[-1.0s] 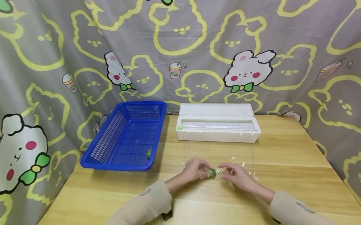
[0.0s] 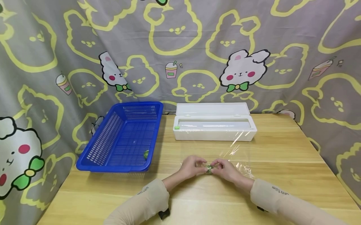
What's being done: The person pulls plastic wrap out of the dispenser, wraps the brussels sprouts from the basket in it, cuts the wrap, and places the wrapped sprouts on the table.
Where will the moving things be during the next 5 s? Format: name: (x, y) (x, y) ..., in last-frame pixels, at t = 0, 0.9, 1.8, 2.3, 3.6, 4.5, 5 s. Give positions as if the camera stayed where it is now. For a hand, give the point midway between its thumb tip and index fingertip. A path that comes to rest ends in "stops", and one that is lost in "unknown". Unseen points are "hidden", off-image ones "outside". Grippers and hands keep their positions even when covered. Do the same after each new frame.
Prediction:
brussels sprout: (209, 169) (209, 164) (209, 159) (207, 156) (206, 149) stops
sheet of clear plastic wrap: (217, 156) (216, 153) (215, 149) (214, 147) (211, 144) (207, 145) (207, 145)
left hand: (208, 168) (208, 164) (208, 160) (207, 158) (204, 149) (191, 136) (181, 126)
right hand: (212, 170) (212, 165) (211, 161) (210, 156) (209, 148) stops

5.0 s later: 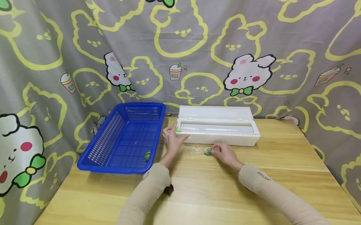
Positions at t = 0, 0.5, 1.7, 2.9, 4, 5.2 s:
sheet of clear plastic wrap: (210, 149) (210, 149) (217, 152) stops
green slide cutter: (179, 130) (179, 130) (179, 130) (180, 130) (182, 130) (216, 131)
right hand: (213, 151) (213, 152) (196, 135) (183, 131) (185, 131) (218, 132)

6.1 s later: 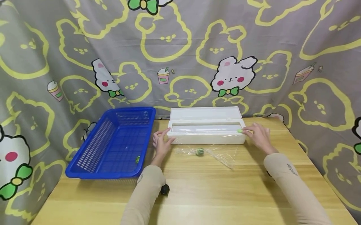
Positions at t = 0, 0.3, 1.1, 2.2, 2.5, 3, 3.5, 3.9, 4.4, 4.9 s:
left hand: (173, 133) (173, 133) (172, 133) (175, 133) (176, 134) (175, 139) (173, 146) (172, 146) (178, 151) (180, 158)
right hand: (244, 131) (245, 131) (246, 132) (239, 136) (239, 136) (239, 141) (239, 142) (235, 148) (229, 153) (228, 157)

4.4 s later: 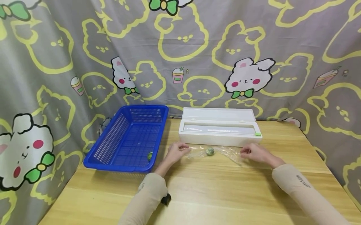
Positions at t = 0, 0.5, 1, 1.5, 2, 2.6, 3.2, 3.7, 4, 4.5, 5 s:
brussels sprout: (210, 151) (210, 151) (211, 153) (211, 152) (211, 152) (211, 152) (211, 154) (212, 159) (212, 162) (213, 165) (213, 166)
sheet of clear plastic wrap: (215, 153) (216, 152) (217, 154) (217, 153) (214, 152) (212, 152) (212, 154) (221, 166) (222, 172) (220, 177) (218, 179)
left hand: (190, 150) (192, 157) (191, 155) (191, 153) (201, 148) (209, 152) (209, 154) (211, 158) (211, 161) (212, 159) (212, 167)
right hand: (241, 156) (241, 160) (246, 160) (245, 160) (231, 152) (216, 152) (215, 157) (217, 163) (217, 167) (216, 166) (214, 168)

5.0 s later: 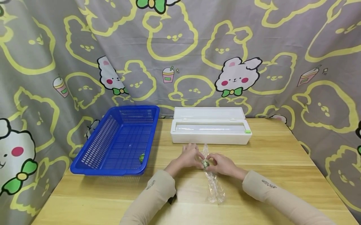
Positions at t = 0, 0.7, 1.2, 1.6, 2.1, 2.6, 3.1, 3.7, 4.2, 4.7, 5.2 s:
brussels sprout: (206, 164) (206, 170) (206, 171) (206, 171) (207, 172) stops
sheet of clear plastic wrap: (210, 177) (208, 183) (206, 183) (206, 176) (205, 164) (204, 163) (207, 164) (209, 166) stops
right hand: (206, 166) (210, 173) (210, 185) (209, 181) (211, 171) (211, 171) (209, 168) (210, 168) (211, 170) (210, 169) (213, 168)

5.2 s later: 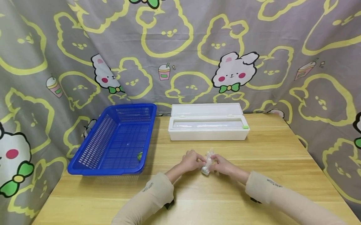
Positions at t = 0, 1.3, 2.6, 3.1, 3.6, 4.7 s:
sheet of clear plastic wrap: (208, 164) (206, 165) (206, 171) stops
left hand: (206, 165) (206, 171) (202, 167) (204, 169) (206, 173) (208, 172)
right hand: (211, 165) (211, 165) (209, 169) (205, 168) (208, 171) (206, 174)

